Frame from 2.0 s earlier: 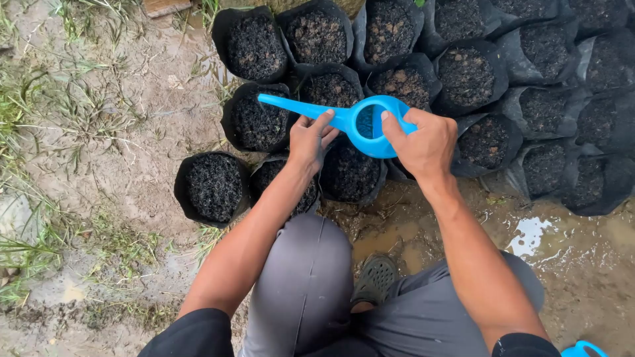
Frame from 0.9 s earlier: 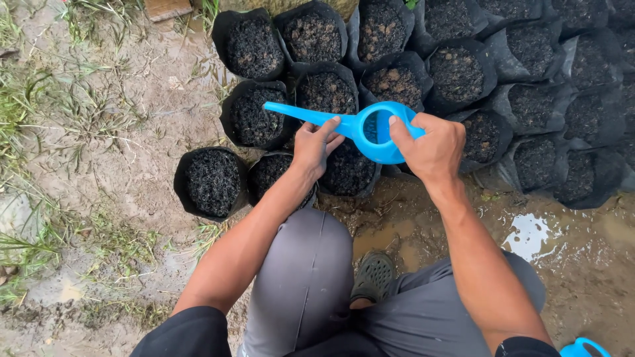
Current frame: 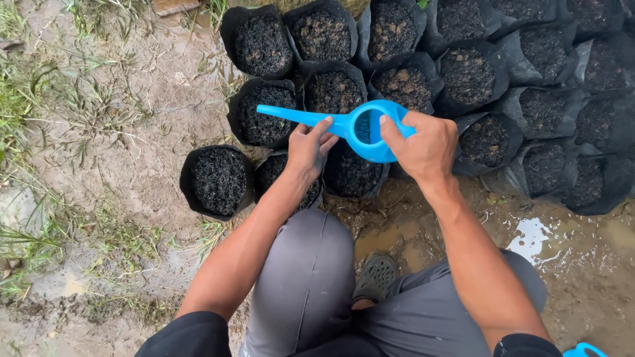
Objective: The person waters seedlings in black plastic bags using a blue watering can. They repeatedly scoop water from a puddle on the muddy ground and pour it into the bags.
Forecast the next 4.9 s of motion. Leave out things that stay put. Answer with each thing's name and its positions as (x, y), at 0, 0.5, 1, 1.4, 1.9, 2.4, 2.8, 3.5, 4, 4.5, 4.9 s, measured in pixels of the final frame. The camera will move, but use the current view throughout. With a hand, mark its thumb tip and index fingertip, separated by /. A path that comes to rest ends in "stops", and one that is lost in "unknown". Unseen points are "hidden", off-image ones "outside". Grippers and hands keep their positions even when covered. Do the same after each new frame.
blue plastic watering can: (371, 130) (362, 128) (356, 123) (357, 118) (374, 117) (388, 120) (399, 119) (402, 127) (398, 134) (391, 138) (385, 140)
left hand: (333, 116)/(323, 120) (327, 116)/(318, 121) (322, 111)/(314, 115) (323, 105)/(315, 109) (338, 103)/(330, 107) (352, 106)/(343, 111) (362, 104)/(353, 111) (364, 112)/(354, 119) (360, 117)/(352, 123) (355, 122)/(346, 126) (348, 127)/(340, 130)
right hand: (388, 111)/(415, 148) (379, 109)/(405, 144) (371, 105)/(398, 138) (374, 97)/(399, 131) (390, 96)/(415, 131) (409, 96)/(434, 135) (422, 96)/(443, 136) (428, 105)/(450, 145) (419, 113)/(446, 154) (410, 116)/(439, 158) (399, 115)/(431, 155)

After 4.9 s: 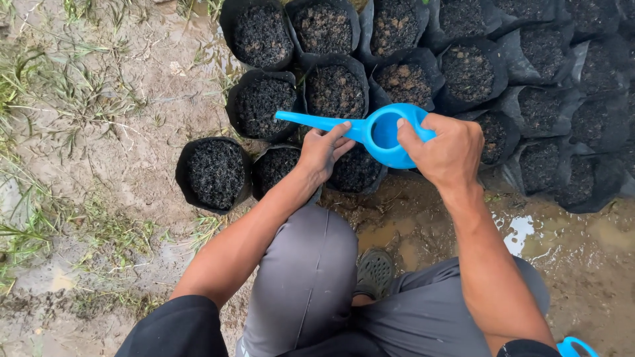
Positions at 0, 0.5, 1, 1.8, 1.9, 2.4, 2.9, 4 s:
blue plastic watering can: (390, 135) (374, 128) (373, 116) (388, 112) (389, 113) (382, 119) (362, 123) (358, 120)
left hand: (352, 122)/(342, 125) (339, 116)/(328, 119) (340, 102)/(328, 105) (360, 94)/(349, 98) (361, 95)/(350, 101) (351, 104)/(340, 108) (333, 110)/(322, 115) (318, 106)/(311, 108)
right hand: (407, 109)/(439, 150) (389, 107)/(421, 145) (384, 98)/(415, 135) (407, 95)/(431, 133) (408, 96)/(432, 134) (396, 103)/(425, 142) (367, 112)/(399, 147) (367, 107)/(399, 143)

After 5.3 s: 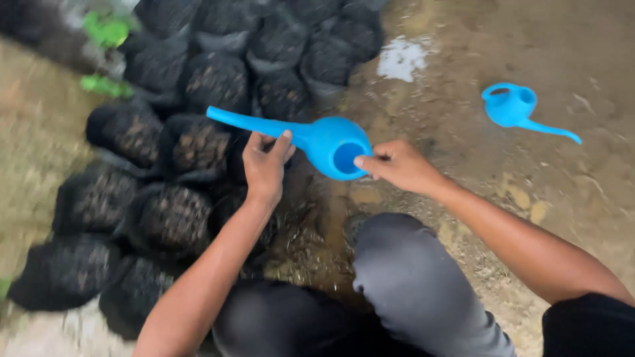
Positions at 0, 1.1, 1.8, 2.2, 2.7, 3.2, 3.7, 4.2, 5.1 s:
blue plastic watering can: (330, 147) (415, 129) (425, 130) (425, 137) (443, 159) stops
blue plastic watering can: (510, 108) (510, 108) (510, 108) (510, 108) (510, 108) (500, 100) (509, 87) (498, 74) (430, 150)
left hand: (290, 135)/(283, 134) (410, 99)/(393, 91) (443, 93)/(421, 85) (438, 92)/(418, 84) (467, 76)/(475, 61) (467, 96)/(470, 91) (475, 84)/(476, 78) (474, 80)/(464, 77) (438, 177)/(429, 179)
right hand: (357, 163)/(374, 178) (459, 127)/(459, 149) (458, 127)/(457, 147) (461, 132)/(461, 150) (519, 118)/(512, 129) (531, 124)/(519, 130) (543, 104)/(531, 113) (527, 69)/(517, 81) (413, 119)/(419, 128)

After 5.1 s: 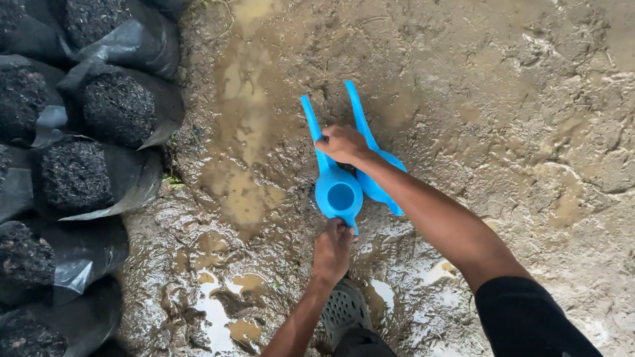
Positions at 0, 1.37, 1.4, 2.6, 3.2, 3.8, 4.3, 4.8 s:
blue plastic watering can: (337, 191) (343, 183) (343, 183) (333, 179) (264, 237) (223, 322) outside outside
left hand: (352, 228)/(349, 224) (338, 214)/(340, 216) (333, 212)/(336, 214) (301, 121)/(299, 114) (212, 207)/(215, 191) (151, 313)/(154, 284) outside/(46, 350) outside
right hand: (320, 141)/(332, 149) (362, 210)/(361, 201) (368, 209)/(367, 202) (357, 217)/(351, 221) (314, 249)/(312, 254) (282, 330)/(298, 342) outside outside

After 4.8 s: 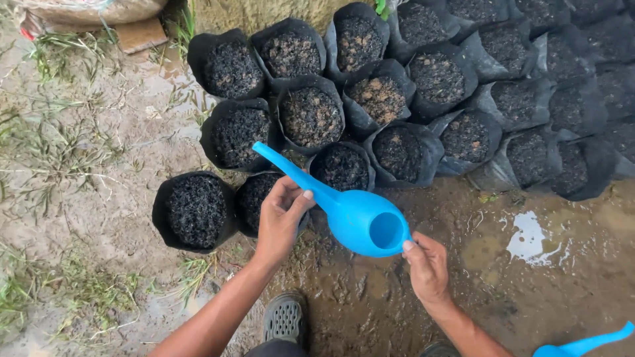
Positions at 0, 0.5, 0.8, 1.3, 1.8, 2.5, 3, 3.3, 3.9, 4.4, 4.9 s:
blue plastic watering can: (365, 222) (323, 195) (306, 195) (296, 174) (296, 173) (289, 192) (268, 185) (262, 171) (280, 152) (298, 166) (301, 189)
left hand: (310, 194)/(309, 174) (294, 178)/(284, 165) (278, 181)/(269, 171) (267, 157)/(259, 149) (267, 156)/(260, 149) (258, 178)/(255, 172) (237, 173)/(233, 167) (233, 156)/(228, 150) (254, 131)/(249, 125) (271, 145)/(267, 138) (271, 170)/(268, 164)
right hand: (407, 243)/(415, 264) (362, 204)/(369, 223) (343, 199)/(355, 216) (336, 170)/(348, 189) (337, 167)/(347, 187) (334, 190)/(344, 206) (310, 182)/(323, 198) (304, 165)/(317, 184) (321, 147)/(333, 169) (340, 160)/(348, 183) (344, 186)/(354, 205)

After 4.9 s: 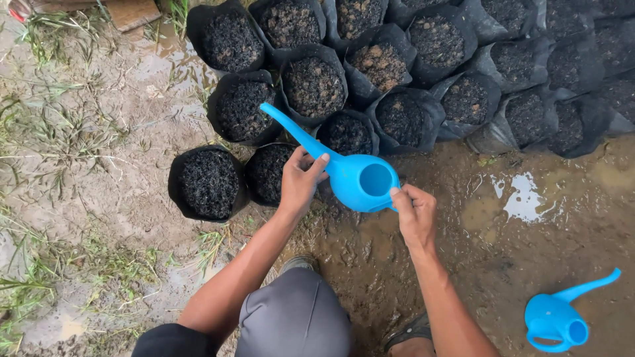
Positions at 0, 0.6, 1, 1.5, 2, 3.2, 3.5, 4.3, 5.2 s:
blue plastic watering can: (361, 181) (367, 161) (359, 143) (339, 155) (345, 178) (346, 153) (345, 163) (378, 124) (491, 178)
left hand: (329, 154)/(323, 146) (335, 132)/(329, 126) (328, 113)/(321, 108) (302, 128)/(295, 121) (312, 153)/(305, 145) (314, 126)/(306, 119) (312, 138)/(302, 130) (345, 95)/(330, 76) (473, 146)/(425, 131)
right hand: (394, 190)/(398, 210) (399, 166)/(403, 189) (391, 150)/(395, 172) (370, 158)/(377, 179) (377, 184)/(384, 204) (378, 157)/(384, 179) (376, 167)/(382, 188) (429, 128)/(416, 158) (524, 189)/(522, 204)

